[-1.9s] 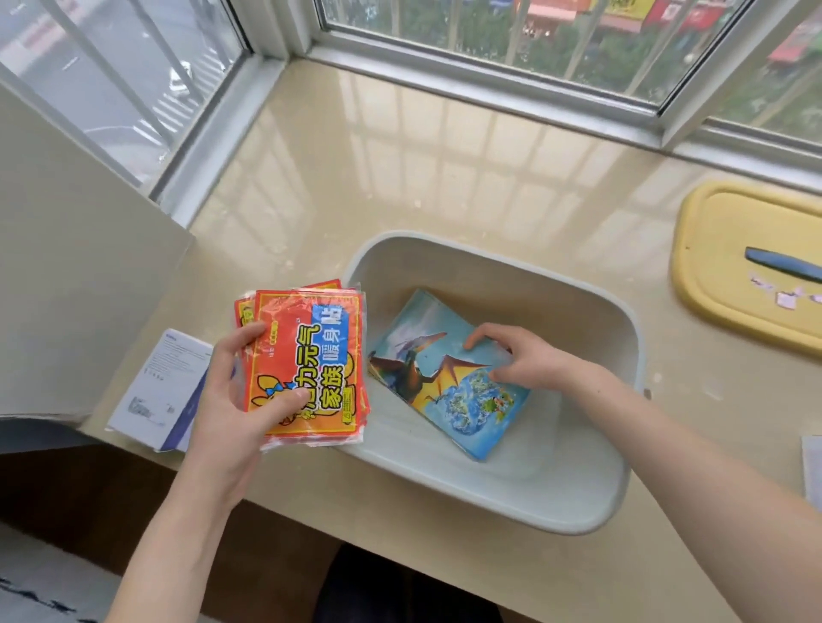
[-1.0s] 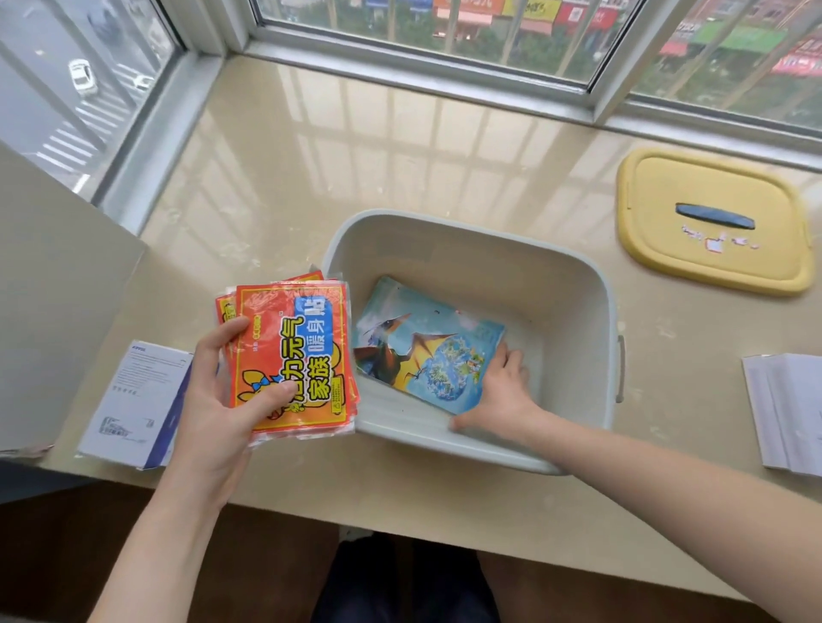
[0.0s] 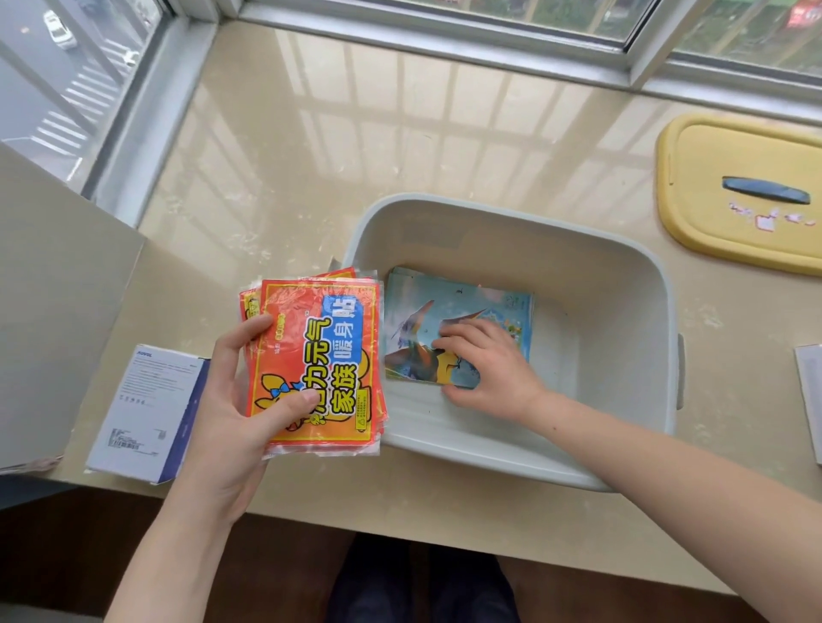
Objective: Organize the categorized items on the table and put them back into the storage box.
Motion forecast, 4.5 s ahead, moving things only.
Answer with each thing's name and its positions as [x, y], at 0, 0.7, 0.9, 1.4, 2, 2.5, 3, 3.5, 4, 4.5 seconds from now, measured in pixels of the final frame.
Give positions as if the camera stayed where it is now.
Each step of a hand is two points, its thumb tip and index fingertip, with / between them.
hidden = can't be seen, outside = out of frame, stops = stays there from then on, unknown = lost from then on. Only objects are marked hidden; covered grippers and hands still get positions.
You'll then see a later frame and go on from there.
blue dinosaur packets: [456, 329] [463, 323] [463, 323] [439, 318] stops
red body warmer packets: [315, 364] [315, 362] [314, 363] [316, 365] [494, 329] [493, 328] [523, 339] [538, 349] stops
left hand: [315, 400]/[278, 321] [318, 398]/[277, 320] [318, 398]/[277, 320] [324, 401]/[279, 320] [489, 359]/[479, 288] [488, 338]/[471, 282] [516, 346]/[475, 287] [524, 343]/[516, 319] [521, 338]/[505, 301] [532, 365]/[511, 318]
right hand: [445, 388]/[437, 345] [433, 369]/[428, 333] [451, 384]/[440, 342] [487, 336]/[480, 305] [629, 340]/[673, 276] [644, 345]/[672, 276] stops

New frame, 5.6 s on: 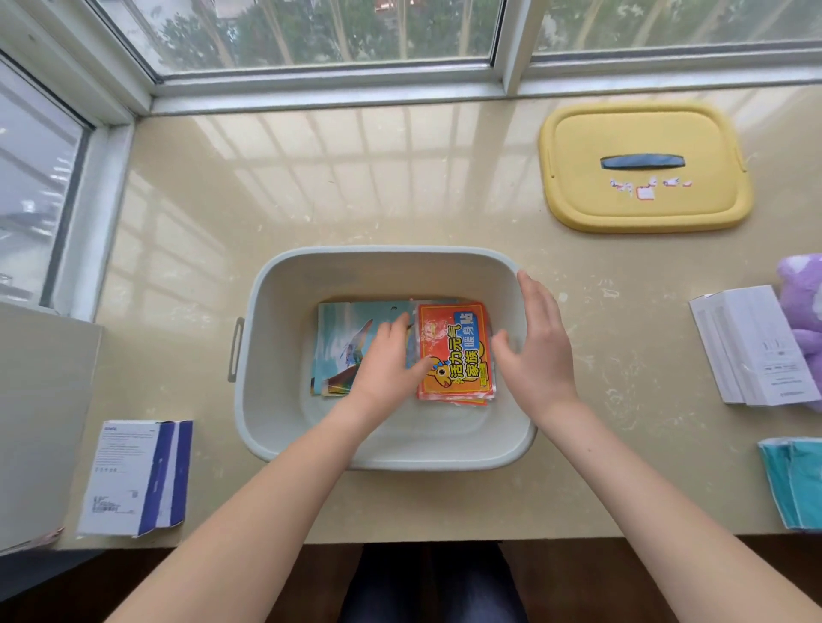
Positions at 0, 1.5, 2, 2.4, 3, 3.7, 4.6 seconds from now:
white and navy flat boxes: [135, 477] [135, 477] [135, 477] [134, 471] [137, 473] outside outside
left hand: [432, 356]/[404, 312] outside [68, 504]/[48, 474] [135, 478]/[132, 473] [151, 483]/[120, 454] outside outside
right hand: [505, 332]/[523, 277] [248, 510]/[265, 428] [218, 443]/[224, 394] [241, 433]/[239, 392] [244, 432]/[238, 391] [178, 526]/[181, 443] outside

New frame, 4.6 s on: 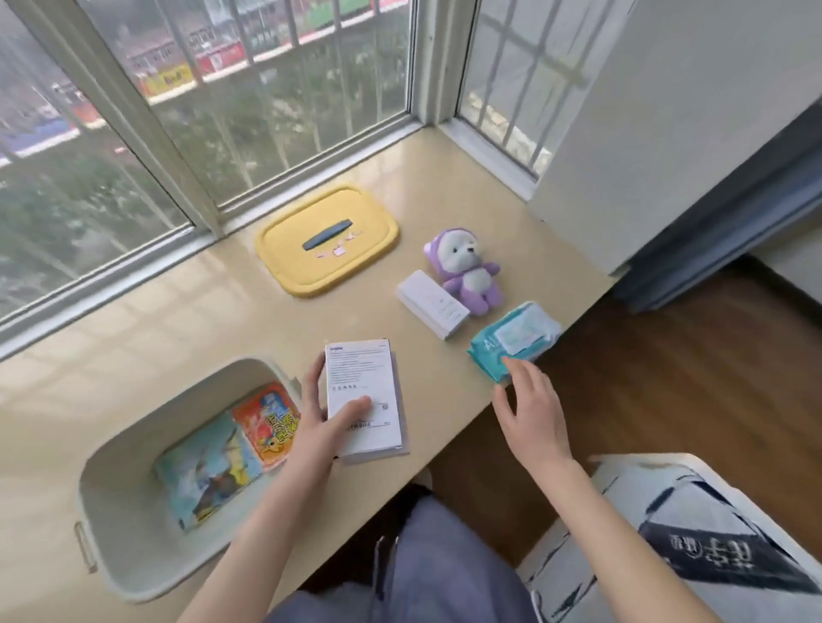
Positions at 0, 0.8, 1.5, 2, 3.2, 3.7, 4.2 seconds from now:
white and navy flat boxes: [365, 398] [452, 332] [443, 325] [427, 326] outside outside outside
teal alcohol wipes packs: [515, 340] [512, 342] [511, 338] [510, 343] [251, 502] [146, 618] [145, 501]
left hand: [373, 400]/[334, 352] [452, 337]/[430, 305] [442, 331]/[421, 300] [429, 332]/[401, 298] outside outside [12, 611]/outside
right hand: [499, 387]/[506, 362] [503, 338]/[545, 325] [498, 339]/[534, 321] [509, 339]/[532, 320] [264, 497]/[270, 414] [198, 572]/[236, 471] [218, 483]/[231, 405]

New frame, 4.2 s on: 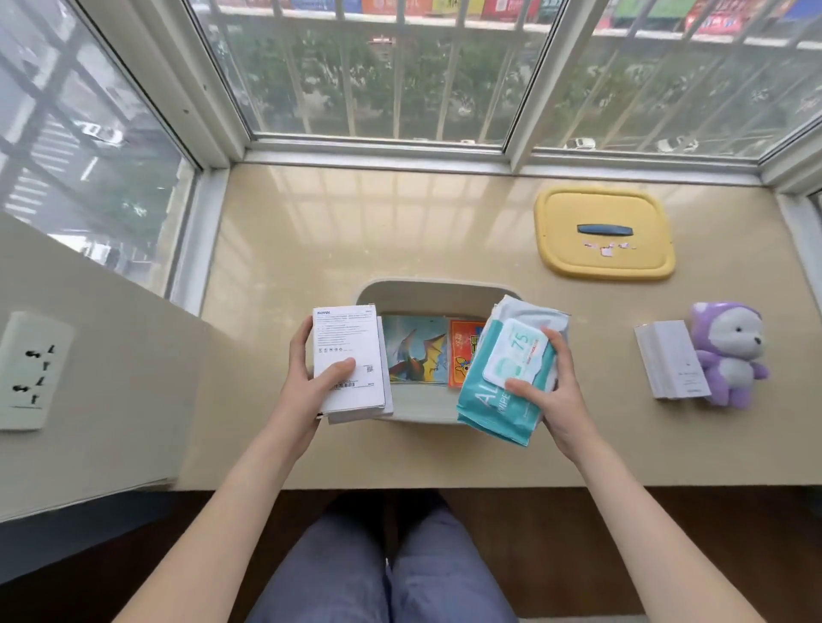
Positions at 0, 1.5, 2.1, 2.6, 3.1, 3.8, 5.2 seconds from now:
white and navy flat boxes: [351, 361] [393, 351] [392, 351] [442, 345] [486, 336] [433, 333] [430, 345]
teal alcohol wipes packs: [512, 369] [478, 355] stops
left hand: [355, 363]/[323, 317] [395, 356]/[368, 318] [394, 356]/[369, 317] [445, 351]/[418, 310] [491, 340]/[463, 302] [436, 340]/[410, 312] [430, 346]/[407, 326]
right hand: [502, 384]/[536, 332] [488, 361]/[498, 324] [457, 354]/[475, 321] [525, 344]/[540, 319] [527, 342]/[535, 319] [523, 344]/[534, 318] [513, 331]/[524, 298]

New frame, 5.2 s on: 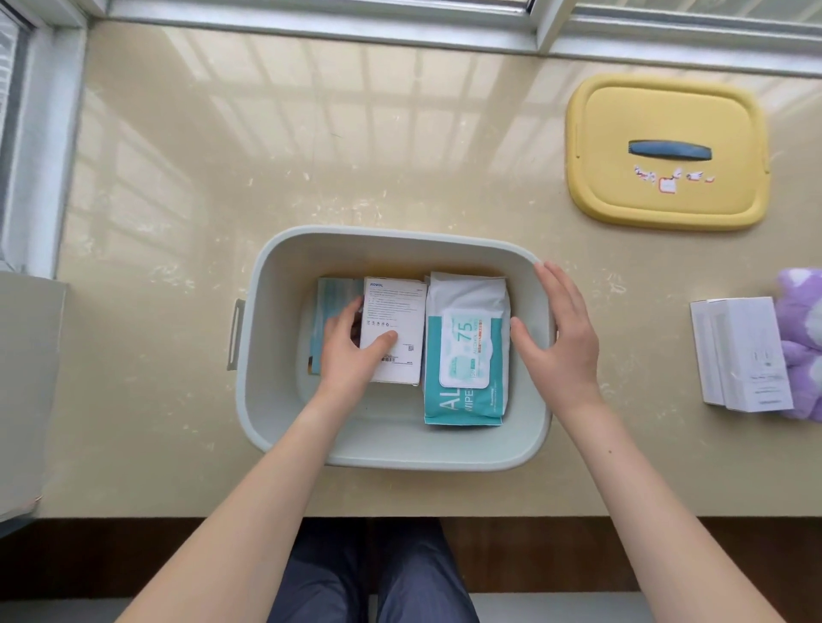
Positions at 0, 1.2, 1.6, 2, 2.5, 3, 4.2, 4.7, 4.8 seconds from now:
slim white cable boxes: [741, 353] [741, 353] [741, 353] [741, 353] [741, 353] [741, 353] [753, 342] [770, 345] [766, 348]
single slim white box: hidden hidden hidden hidden hidden hidden [770, 319] [777, 405] [774, 409]
purple plush bear: [801, 342] [801, 342] [801, 342] [801, 342] [801, 342] [801, 342] [813, 337] [818, 341] [819, 345]
left hand: [392, 333]/[360, 298] [372, 339]/[355, 286] [260, 476]/[273, 358] outside/[161, 499] [438, 553]/[445, 432] outside [779, 348]/[735, 315] [790, 351]/[760, 309] [785, 353]/[759, 312]
right hand: [519, 319]/[542, 266] [512, 312]/[543, 248] [551, 441]/[574, 343] [498, 610]/[524, 537] outside outside [812, 365]/outside [816, 366]/outside [818, 371]/outside

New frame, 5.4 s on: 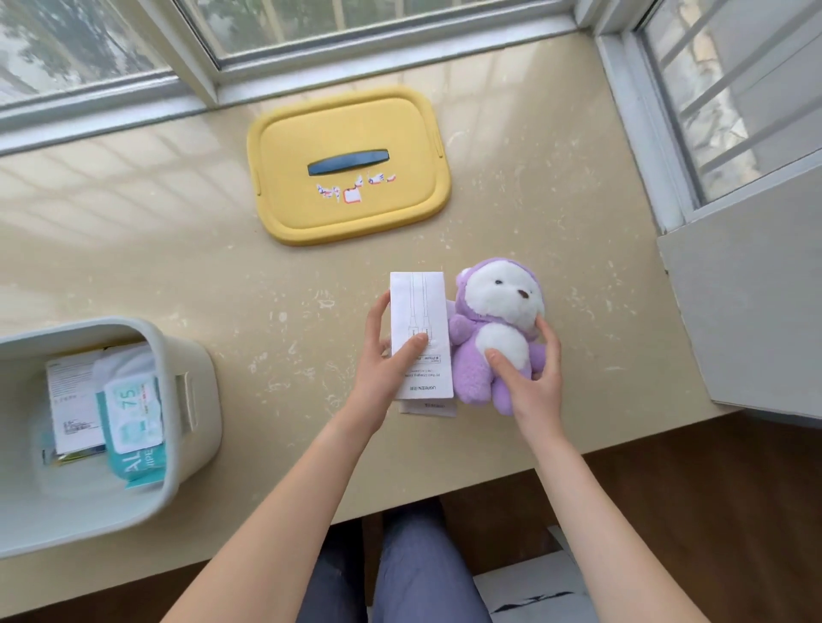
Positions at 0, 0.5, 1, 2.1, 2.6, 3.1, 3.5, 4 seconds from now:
slim white cable boxes: [421, 335] [148, 415] outside outside [2, 434] [27, 423] [26, 423] [40, 421]
single slim white box: [430, 407] [335, 398] [217, 407] stops
purple plush bear: [497, 334] [319, 355] [53, 460] outside [4, 433] stops
left hand: [427, 336]/[396, 294] [137, 425]/[94, 342] outside outside outside [13, 431]/[3, 410] [24, 436]/outside [28, 435]/[9, 407]
right hand: [486, 353]/[531, 318] [318, 419]/[394, 285] [44, 561]/[159, 342] outside [6, 468]/[54, 395] [20, 466]/[53, 394] [13, 473]/[52, 395] [19, 473]/[51, 399]

